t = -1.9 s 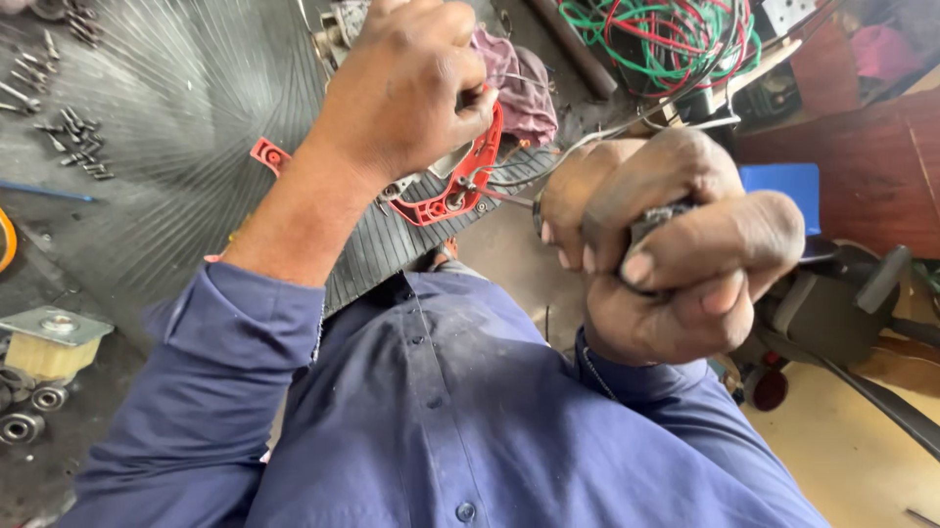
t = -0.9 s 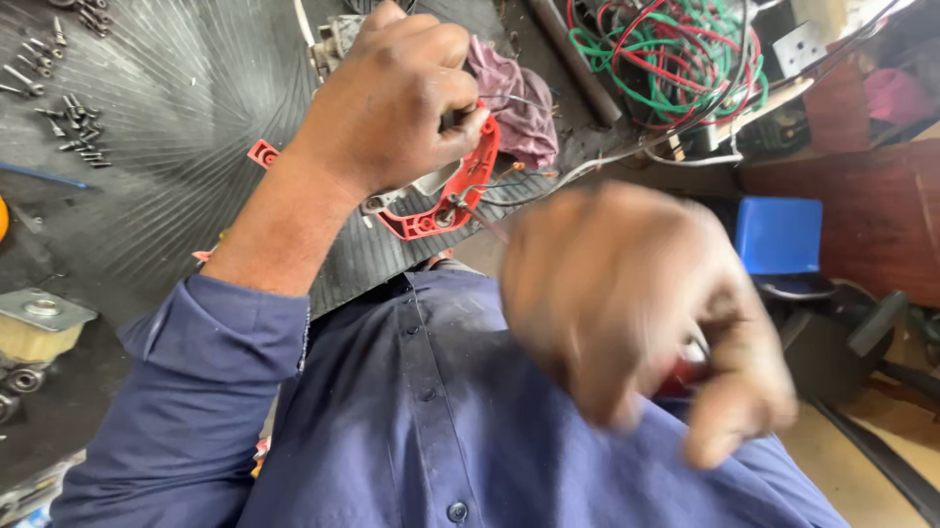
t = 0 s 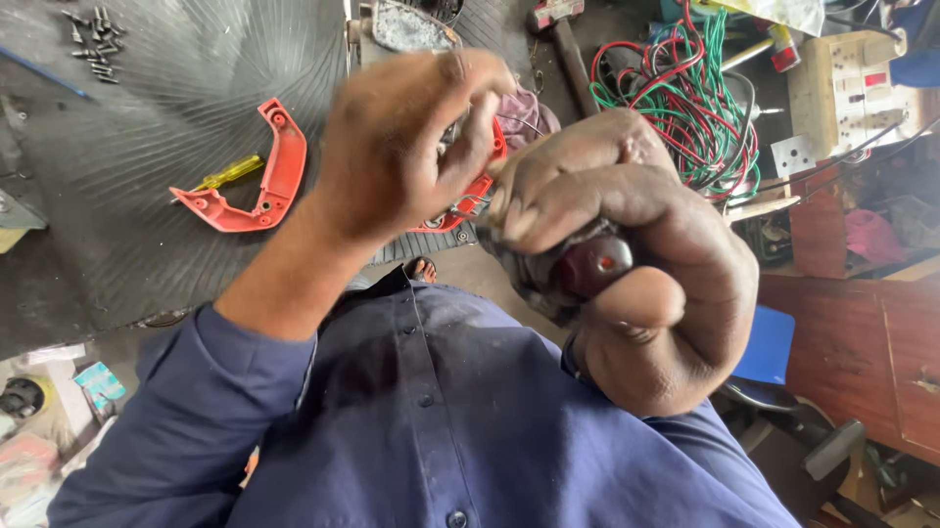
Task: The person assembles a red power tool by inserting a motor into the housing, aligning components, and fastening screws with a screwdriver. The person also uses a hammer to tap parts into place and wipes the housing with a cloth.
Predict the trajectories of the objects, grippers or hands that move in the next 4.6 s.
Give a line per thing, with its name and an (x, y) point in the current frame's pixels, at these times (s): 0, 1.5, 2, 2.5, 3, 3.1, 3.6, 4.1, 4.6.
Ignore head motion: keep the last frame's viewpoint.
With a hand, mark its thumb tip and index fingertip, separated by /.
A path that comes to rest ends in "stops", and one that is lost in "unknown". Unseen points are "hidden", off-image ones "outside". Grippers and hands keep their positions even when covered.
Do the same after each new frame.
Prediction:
large screwdriver with cloth-wrapped red handle: (566, 264) (597, 244) (621, 284) (606, 269) (575, 202) (584, 202) (557, 219) (559, 268) (616, 225)
left hand: (478, 99)/(487, 84) (465, 222)/(459, 205) (470, 226)/(455, 205) (464, 220)/(451, 195) (474, 218)/(454, 187) (490, 237)/(482, 154) (580, 272)/(604, 162) (590, 358)/(645, 207) (656, 358)/(597, 178)
right hand: (659, 310)/(550, 223) (663, 281)/(563, 226) (711, 263)/(543, 233) (728, 211)/(542, 193) (662, 240)/(514, 129) (710, 191)/(545, 137) (607, 142)/(515, 105) (444, 293)/(434, 213) (465, 236)/(463, 160)

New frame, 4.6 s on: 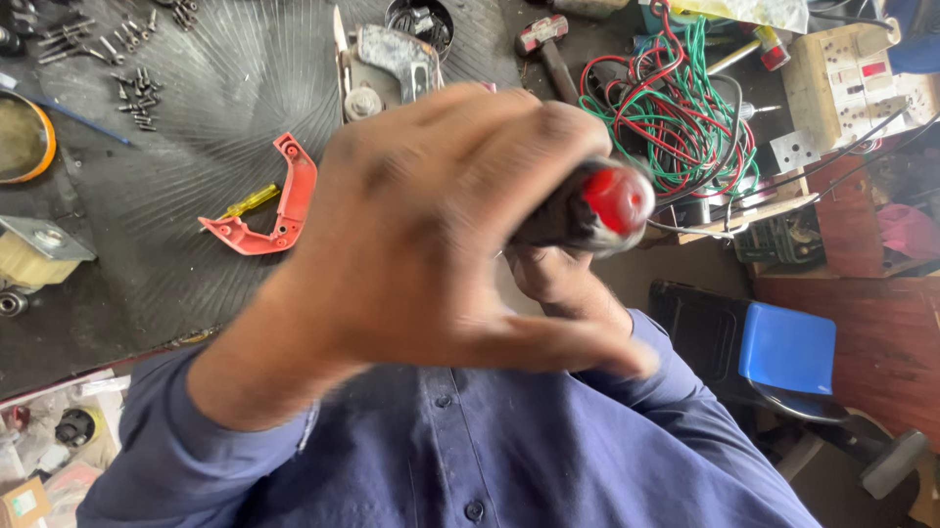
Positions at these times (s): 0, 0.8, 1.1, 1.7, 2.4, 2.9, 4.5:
large screwdriver with cloth-wrapped red handle: (576, 208) (557, 194) (526, 196) (547, 186) (517, 244) (298, 107) outside
left hand: (627, 334)/(552, 165) (507, 266)/(515, 177) (490, 223)/(484, 199) (494, 249)/(495, 198) (486, 231)/(486, 206) (357, 142)/(353, 158) outside
right hand: (461, 243)/(459, 173) (482, 242)/(475, 226) (486, 223)/(487, 196) (475, 227)/(483, 202) (476, 257)/(477, 218) (462, 233)/(450, 203) (513, 101)/(517, 79)

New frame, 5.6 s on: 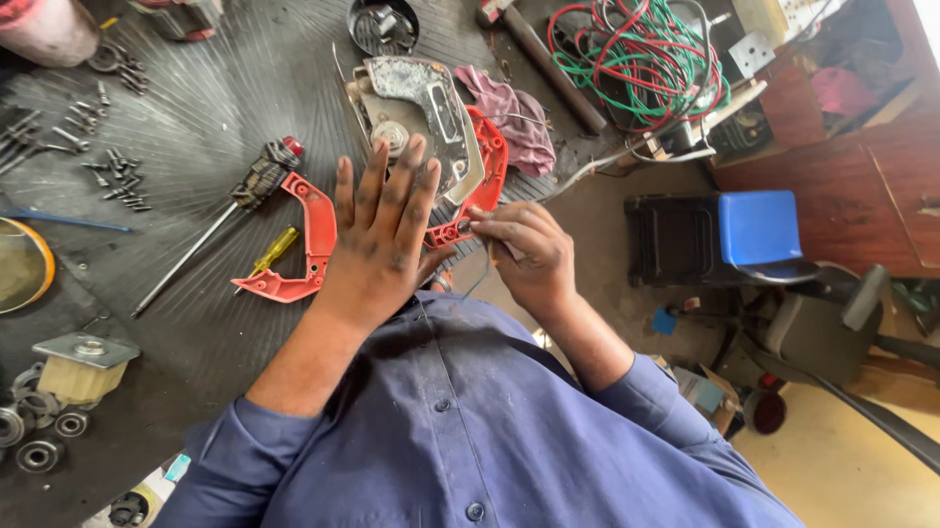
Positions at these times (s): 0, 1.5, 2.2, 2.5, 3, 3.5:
red circular saw body with metal guard: (426, 139) (426, 139) (396, 149) (407, 166) (403, 161) (387, 160)
grey power cord: (585, 170) (585, 170) (585, 185) (549, 236) (555, 240) (595, 221)
left hand: (457, 248)/(427, 165) (432, 260)/(420, 243) (432, 235)/(421, 208) (441, 250)/(433, 209) (442, 247)/(438, 193) (420, 304)/(419, 287)
right hand: (485, 230)/(479, 217) (500, 239)/(493, 218) (451, 267)/(447, 237) (454, 282)/(454, 273) (479, 278)/(486, 273) (634, 218)/(631, 221)

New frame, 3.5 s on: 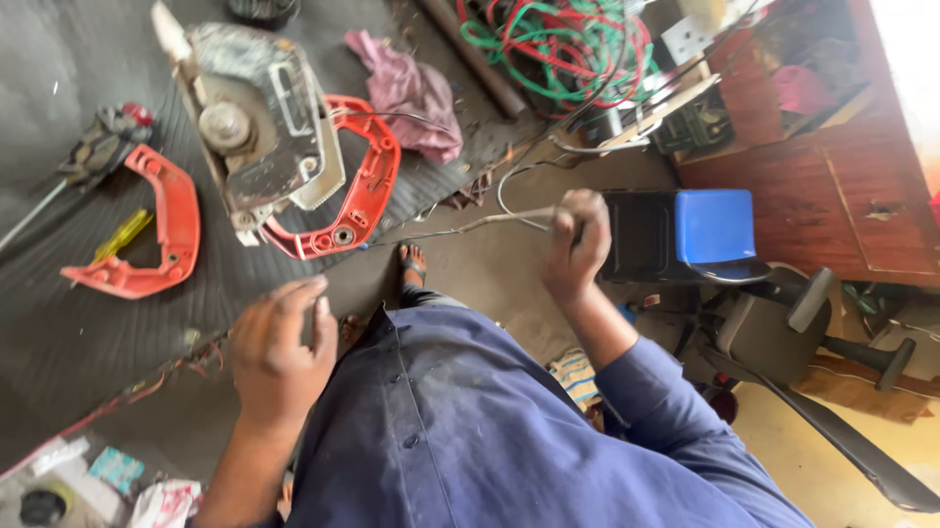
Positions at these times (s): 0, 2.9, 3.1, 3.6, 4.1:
rubber cord sleeve: (342, 235) (342, 235) (342, 235) (361, 253) (344, 240)
left hand: (321, 300)/(318, 282) (376, 254)/(353, 215) (369, 260)/(355, 217) (370, 271)/(343, 235) (359, 244)/(339, 225)

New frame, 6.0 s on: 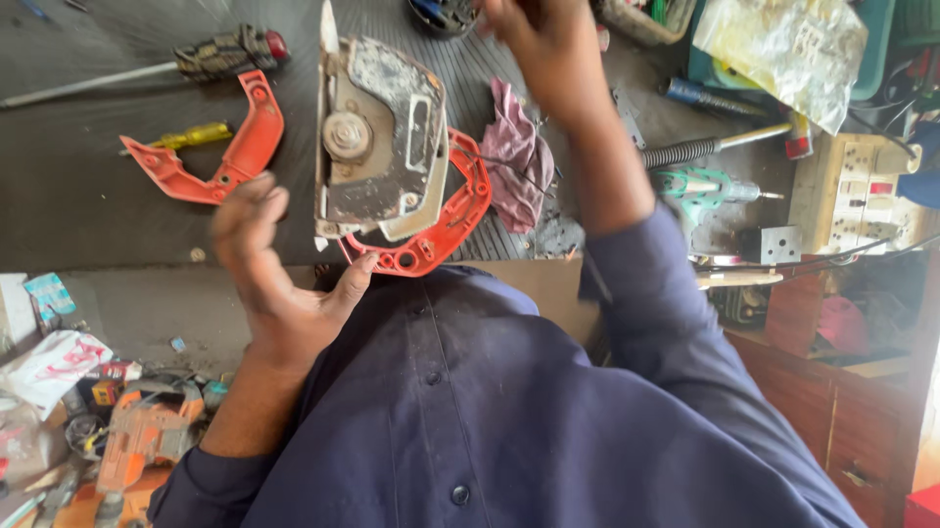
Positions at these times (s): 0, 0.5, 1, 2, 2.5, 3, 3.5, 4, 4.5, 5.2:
large screwdriver with cloth-wrapped red handle: (173, 66) (173, 66) (173, 66) (173, 66) (173, 66) (173, 66) (173, 66) (173, 66) (173, 66) (198, 80)
red circular saw body with metal guard: (391, 154) (380, 165) (382, 197) (437, 189) (378, 171) (384, 161) (384, 161) (387, 159) (395, 169) (415, 175)
red plastic handle half: (250, 158) (250, 158) (250, 158) (280, 162) (246, 104) (603, 37) outside stops
left hand: (364, 257)/(283, 213) (306, 217)/(295, 163) (316, 253)/(306, 213) (268, 202)/(252, 173) (270, 252)/(250, 194) (306, 167)/(287, 119) (311, 228)/(300, 202) (365, 211)/(319, 149) (313, 189)/(298, 130) (157, 86)/(145, 85)
right hand: outside (469, 181)/(440, 170) (487, 209)/(447, 198) (412, 259)/(453, 269) (424, 290)/(449, 189) (570, 22)/outside outside (454, 190)/(462, 139) (426, 218)/(432, 183) (359, 272)/(450, 215)

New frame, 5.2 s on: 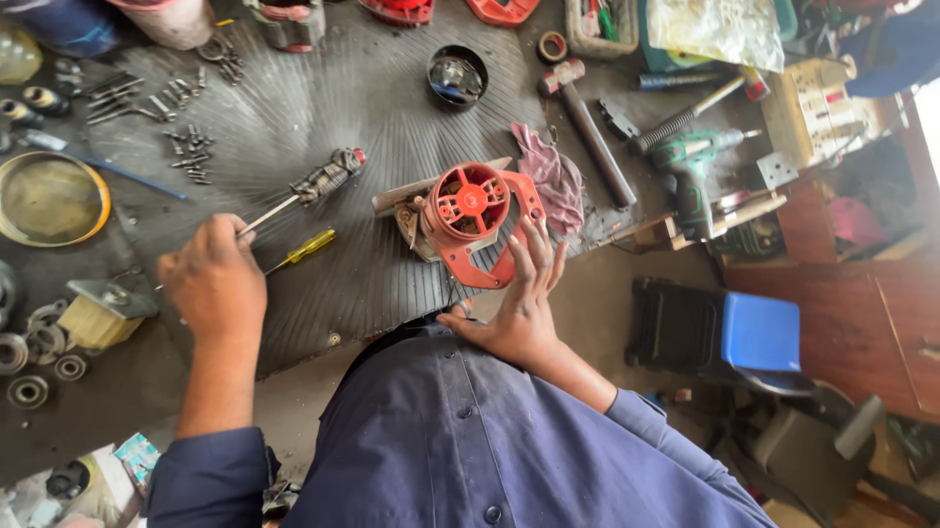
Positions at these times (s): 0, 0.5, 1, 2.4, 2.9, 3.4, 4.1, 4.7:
large screwdriver with cloth-wrapped red handle: (282, 205) (247, 238) (451, 235) (580, 256) (564, 233) (547, 208) (591, 277) (546, 299)
red circular saw body with metal guard: (470, 217) (484, 209) (460, 196) (449, 210) (463, 220) (457, 207) (456, 209) (466, 180)
left hand: (245, 223)/(239, 225) (389, 247)/(390, 245) (443, 255)/(447, 248) (473, 255)/(459, 159) (468, 267)/(468, 178) (467, 245)/(458, 161) (471, 252)/(463, 169) (591, 323)/(608, 250)
right hand: (446, 314)/(514, 236) (481, 301)/(515, 236) (567, 264)/(573, 182) (580, 238)/(504, 222) (595, 252)/(534, 269) (597, 178)/(535, 188) (680, 352)/(548, 234) (492, 310)/(500, 233)

